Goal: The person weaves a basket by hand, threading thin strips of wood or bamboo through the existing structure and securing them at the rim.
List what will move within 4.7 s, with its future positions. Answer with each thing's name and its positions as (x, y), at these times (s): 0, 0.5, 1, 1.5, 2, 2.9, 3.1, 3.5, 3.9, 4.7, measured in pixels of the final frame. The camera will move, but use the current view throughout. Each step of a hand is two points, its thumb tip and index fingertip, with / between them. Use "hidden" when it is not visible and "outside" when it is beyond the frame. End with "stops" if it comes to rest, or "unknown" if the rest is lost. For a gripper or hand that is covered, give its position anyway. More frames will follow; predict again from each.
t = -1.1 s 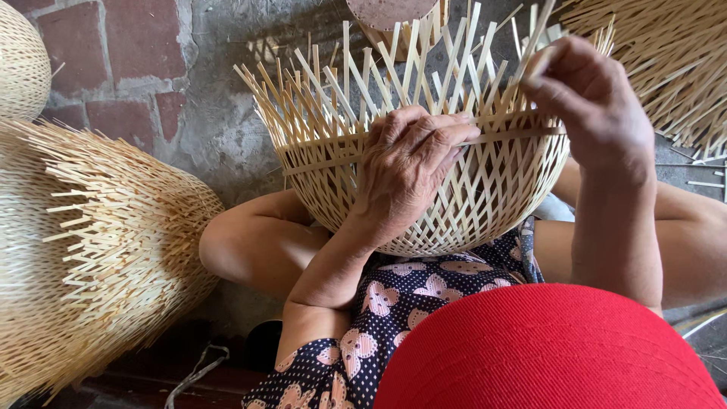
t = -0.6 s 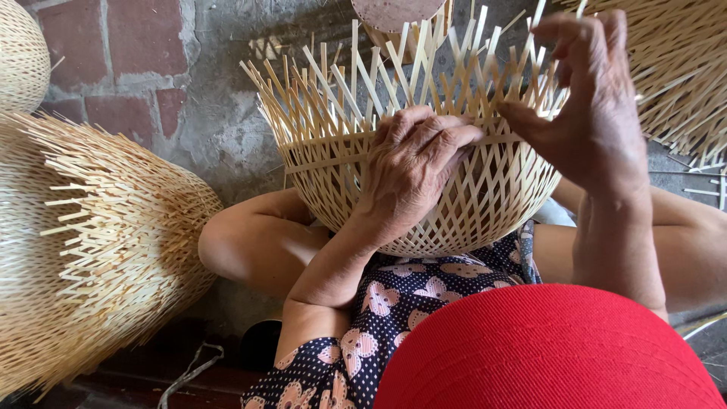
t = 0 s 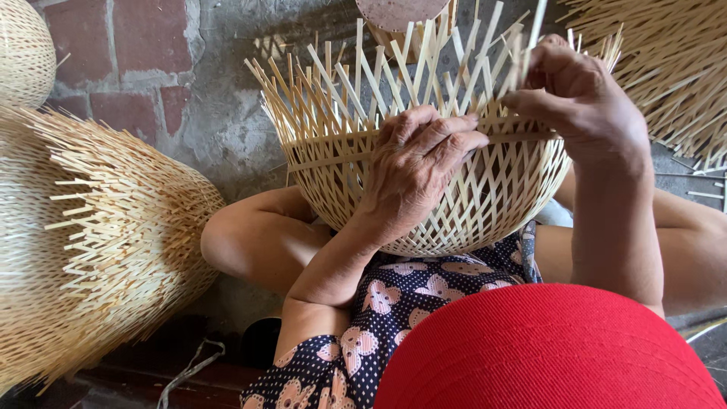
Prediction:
unfinished woven bamboo basket: (429, 165) (433, 162) (432, 162) (424, 160) (412, 157) (442, 153) (444, 161) (444, 165) (438, 165) (435, 164)
long thin bamboo strip: hidden (622, 107) (619, 109) (604, 107) (616, 111) (566, 103) (589, 109) (573, 111) (574, 115) (584, 127)
left hand: (467, 158)/(478, 139) (463, 153)/(470, 136) (464, 155)/(475, 139) (464, 153)/(476, 142) (451, 162)/(460, 147) (279, 145)/(298, 126) (283, 150)/(307, 137) (289, 147)/(303, 142) (412, 158)/(402, 137) (433, 156)/(429, 133)
right hand: (512, 100)/(517, 87) (489, 109)/(499, 94) (474, 111)/(482, 84) (461, 109)/(480, 60) (450, 88)/(465, 63) (585, 90)/(578, 80) (600, 90)/(582, 73) (616, 88)/(588, 76) (614, 96)/(597, 77) (484, 121)/(515, 69)

